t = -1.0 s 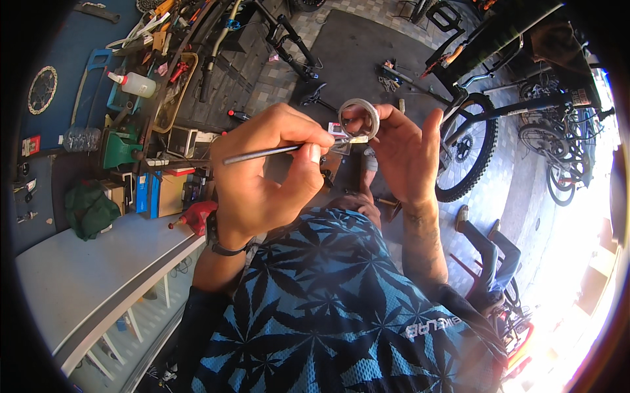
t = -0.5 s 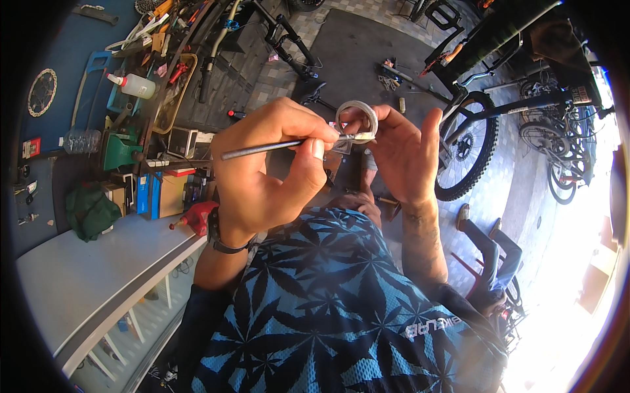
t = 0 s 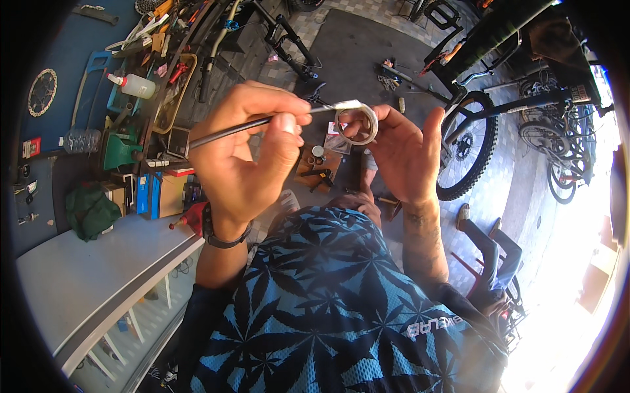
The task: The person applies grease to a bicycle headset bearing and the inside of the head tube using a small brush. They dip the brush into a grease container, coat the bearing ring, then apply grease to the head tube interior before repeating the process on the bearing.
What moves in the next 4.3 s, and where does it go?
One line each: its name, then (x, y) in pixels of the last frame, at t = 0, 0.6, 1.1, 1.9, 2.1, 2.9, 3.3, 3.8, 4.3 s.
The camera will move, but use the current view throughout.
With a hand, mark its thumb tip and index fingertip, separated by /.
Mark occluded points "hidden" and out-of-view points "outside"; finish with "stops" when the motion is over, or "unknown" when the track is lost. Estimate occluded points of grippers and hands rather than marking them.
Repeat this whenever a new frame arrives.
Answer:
small thin-handled brush: (276, 118) (281, 139) (288, 140) (284, 120) (274, 119) (290, 139) (288, 151) (297, 164) (277, 137)
silver headset bearing ring: (356, 124) (353, 111) (353, 107) (353, 114) (353, 114) (351, 111) (348, 108) (360, 97) (378, 93)
left hand: (289, 120)/(298, 107) (299, 134)/(307, 123) (304, 137)/(310, 124) (306, 114)/(310, 105) (296, 111)/(302, 103) (304, 128)/(311, 118) (307, 144)/(314, 128) (311, 154)/(318, 142) (274, 135)/(282, 119)
right hand: (447, 110)/(362, 120) (414, 130)/(355, 119) (422, 122)/(353, 113) (408, 142)/(360, 123) (401, 144)/(359, 123) (411, 139)/(358, 125) (416, 122)/(352, 118) (444, 102)/(367, 94) (440, 103)/(374, 88)

